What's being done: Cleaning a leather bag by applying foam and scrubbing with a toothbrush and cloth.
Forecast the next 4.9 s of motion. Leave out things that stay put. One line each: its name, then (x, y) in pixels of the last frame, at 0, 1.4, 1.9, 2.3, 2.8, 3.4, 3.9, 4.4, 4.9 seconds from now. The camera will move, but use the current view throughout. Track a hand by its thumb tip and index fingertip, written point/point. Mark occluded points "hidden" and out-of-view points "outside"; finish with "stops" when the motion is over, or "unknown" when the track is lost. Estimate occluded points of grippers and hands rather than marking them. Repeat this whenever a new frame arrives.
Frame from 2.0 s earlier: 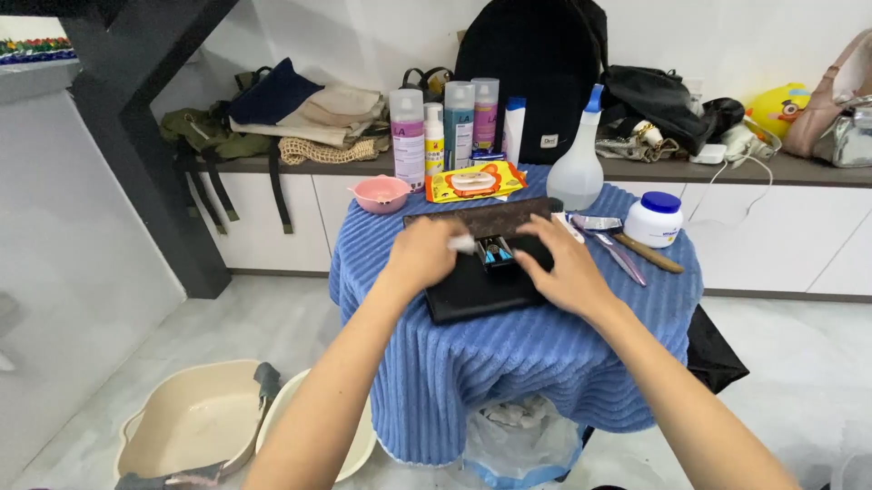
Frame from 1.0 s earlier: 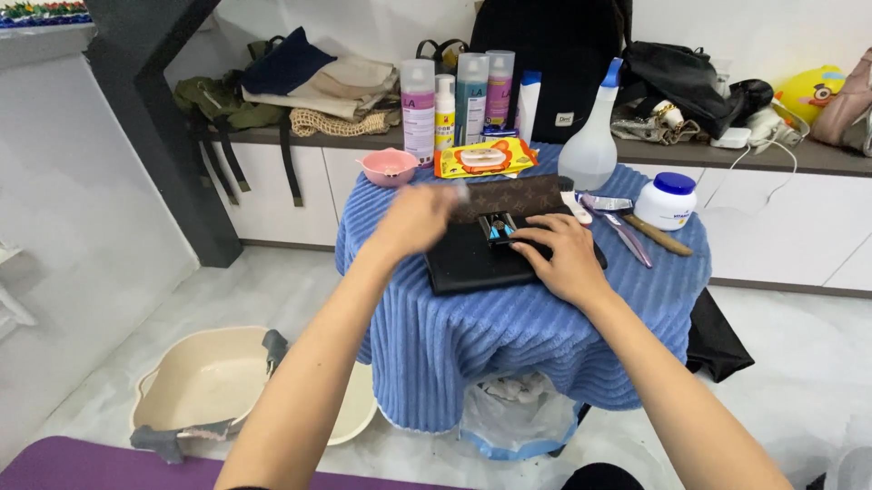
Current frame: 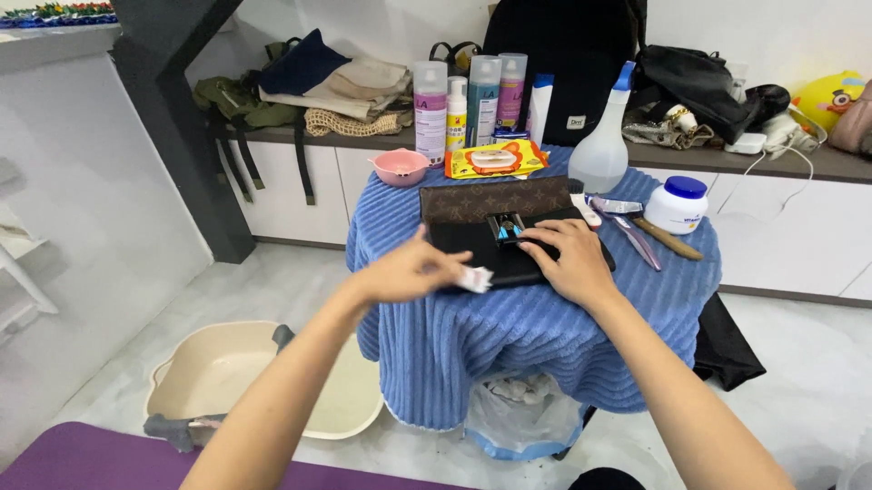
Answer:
white wet wipe: (476, 279) (477, 268) (493, 275) (583, 279) (458, 263) (261, 304) (200, 375) (248, 373) (267, 380)
left hand: (456, 274)/(462, 284) (457, 264)/(471, 266) (500, 292)/(502, 276) (556, 259)/(565, 254) (450, 240)/(454, 223) (257, 287)/(261, 284) (200, 361)/(200, 363) (246, 353)/(249, 351) (262, 357)/(268, 350)
right hand: (525, 245)/(522, 236) (527, 244)/(523, 236) (528, 248)/(529, 234) (589, 215)/(586, 212) (503, 237)/(497, 238) (323, 297)/(325, 299) (341, 271)/(339, 265) (331, 282)/(338, 276) (334, 262)/(338, 259)

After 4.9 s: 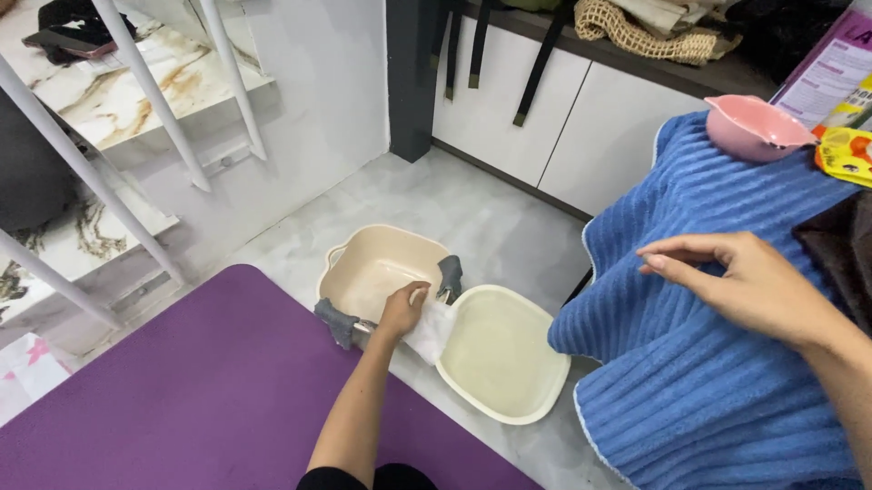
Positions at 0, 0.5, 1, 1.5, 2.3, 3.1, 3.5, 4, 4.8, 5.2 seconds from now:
white wet wipe: (431, 328) (425, 347) stops
grey and pink cleaning cloth: (335, 321) (339, 326) (349, 296) (696, 295) outside outside outside outside outside outside
left hand: (423, 293)/(428, 287) (335, 299)/(303, 291) (347, 273)/(341, 268) (724, 258)/(716, 257) outside outside outside outside outside outside
right hand: (655, 265)/(646, 258) (647, 266)/(640, 257) (649, 262)/(636, 257) (735, 258)/(689, 240) outside outside outside outside outside outside

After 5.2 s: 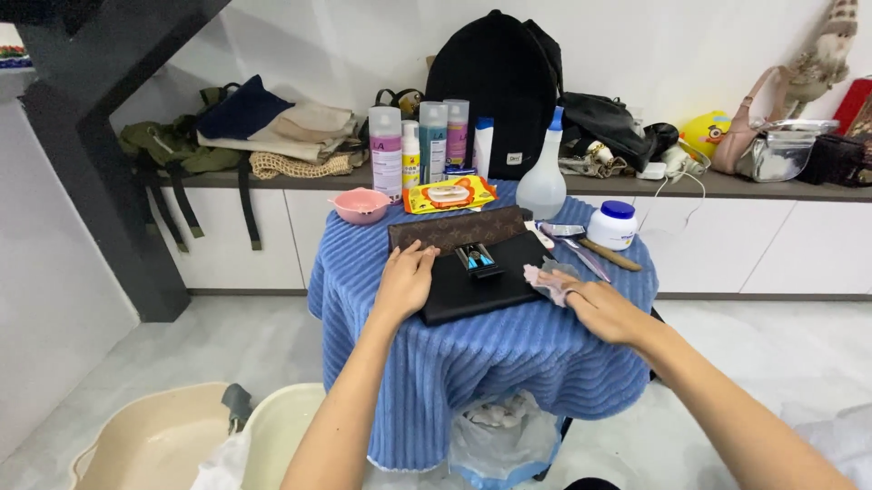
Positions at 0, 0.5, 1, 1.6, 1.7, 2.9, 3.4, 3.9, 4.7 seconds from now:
grey and pink cleaning cloth: (549, 279) (501, 246) (524, 275) (471, 253) (475, 261) (458, 265) (446, 266) (441, 264) (437, 286)
left hand: (429, 250)/(439, 251) (430, 253)/(438, 252) (432, 254)/(440, 252) (431, 255)/(439, 255) (432, 255)/(439, 255) (423, 248)/(428, 230) (411, 231)/(421, 213) (410, 224)/(424, 213) (414, 230)/(435, 229)
right hand: (567, 292)/(553, 308) (503, 253)/(486, 255) (535, 288)/(513, 284) (469, 279)/(448, 265) (478, 284)/(452, 273) (453, 291)/(440, 272) (427, 286)/(425, 274) (407, 280)/(412, 269) (424, 302)/(409, 291)

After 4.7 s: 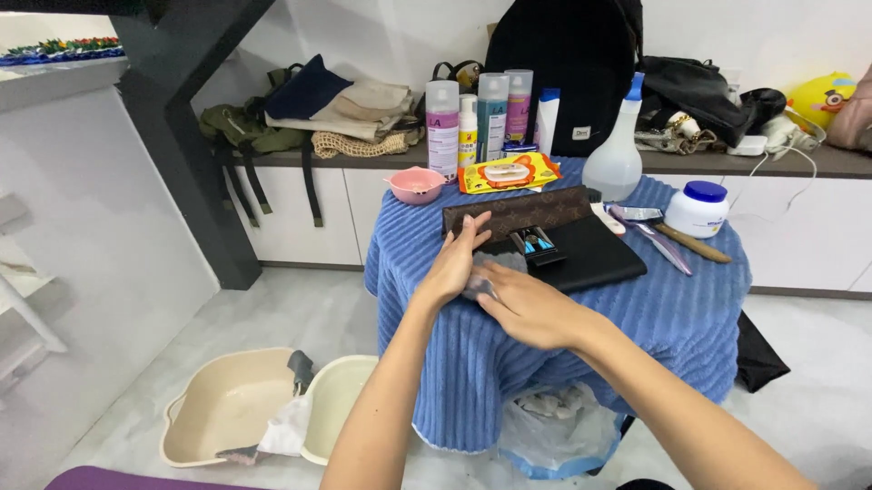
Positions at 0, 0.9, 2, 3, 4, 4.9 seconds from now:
brown monogram leather bag with black flap: (538, 245) (538, 245) (538, 245) (544, 235) (531, 219) (531, 225)
grey and pink cleaning cloth: (493, 274) (496, 276) (662, 241) (650, 237) (611, 131) (502, 158)
left hand: (470, 214)/(491, 212) (469, 216)/(493, 216) (498, 249)/(492, 218) (500, 267)/(500, 253) (504, 204)/(450, 139) (503, 214)/(470, 182)
right hand: (480, 289)/(463, 277) (486, 304)/(471, 290) (692, 226)/(672, 234) (675, 207)/(672, 222) (609, 152)/(609, 145) (499, 177)/(495, 166)

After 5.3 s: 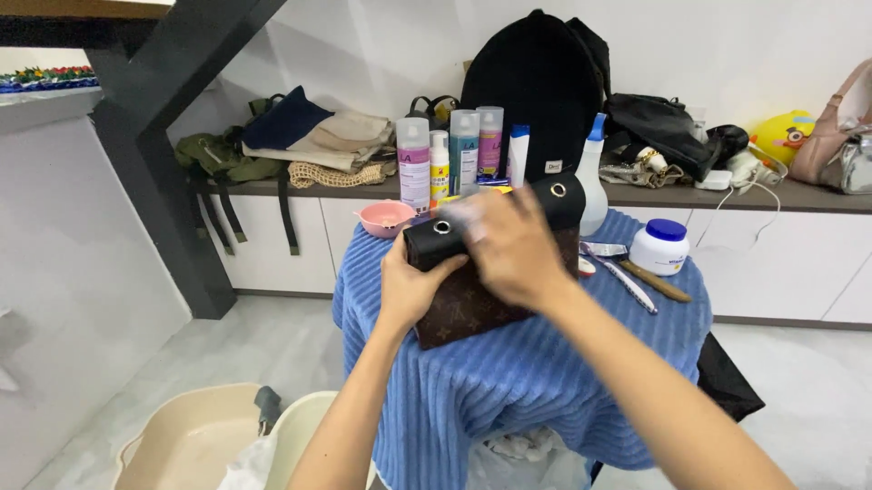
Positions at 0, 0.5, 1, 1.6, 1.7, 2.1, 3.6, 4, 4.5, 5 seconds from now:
brown monogram leather bag with black flap: (488, 267) (495, 273) (494, 277) (508, 268) (509, 269) (496, 269) (491, 268) (481, 291) (470, 291) (481, 272)
grey and pink cleaning cloth: (463, 211) (513, 203) (541, 202) (412, 236) (426, 237) (603, 235) (588, 247) (570, 246) (560, 247) (574, 244)
small pink bowl: (386, 218) (386, 218) (386, 218) (386, 218) (386, 218) (386, 218) (379, 218) (427, 221) hidden hidden
left hand: (467, 262)/(438, 240) (476, 257)/(441, 228) (472, 264)/(441, 235) (452, 258)/(429, 228) (453, 258)/(431, 226) (459, 251)/(438, 230) (374, 225)/(368, 228) (412, 227)/(410, 231) (421, 244)/(424, 246) (393, 206)/(417, 237)
right hand: (462, 233)/(460, 222) (517, 223)/(515, 209) (540, 213)/(537, 208) (422, 284)/(398, 248) (444, 277)/(417, 242) (628, 236)/(604, 252) (558, 238)/(560, 247) (546, 239)/(544, 247) (536, 246)/(539, 257) (546, 235)/(564, 250)

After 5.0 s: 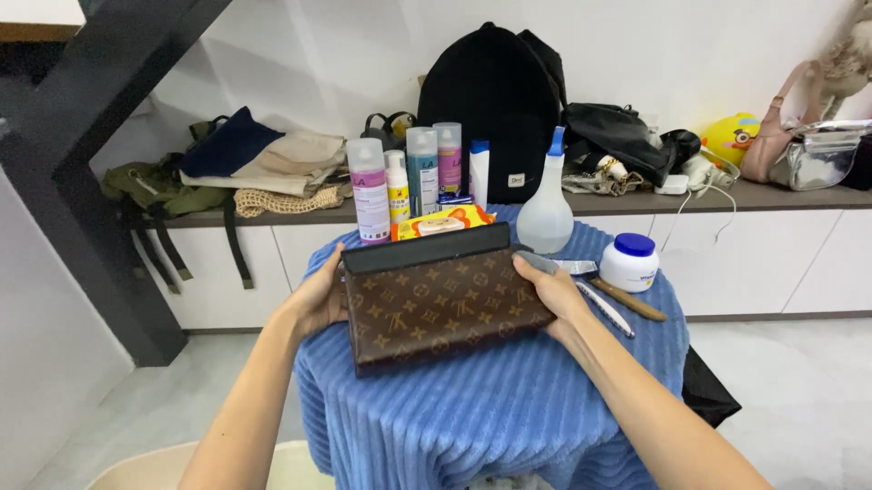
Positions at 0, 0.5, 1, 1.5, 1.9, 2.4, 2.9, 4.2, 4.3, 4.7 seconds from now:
grey and pink cleaning cloth: (538, 261) (541, 256) (447, 251) (307, 321) (157, 418) outside outside hidden hidden hidden
left hand: (341, 234)/(372, 263) (334, 249)/(352, 260) (370, 228)/(381, 217) (298, 310)/(296, 285) (143, 393)/(145, 385) outside outside (347, 251)/(337, 249) (350, 255)/(342, 252) (330, 265)/(344, 260)
right hand: (508, 254)/(529, 267) (550, 233)/(553, 243) (486, 210)/(448, 214) (353, 296)/(353, 284) (274, 393)/(262, 387) (283, 406)/(282, 384) (271, 397)/(277, 382) (549, 202)/(574, 182) (539, 183)/(574, 162) (525, 171)/(571, 150)

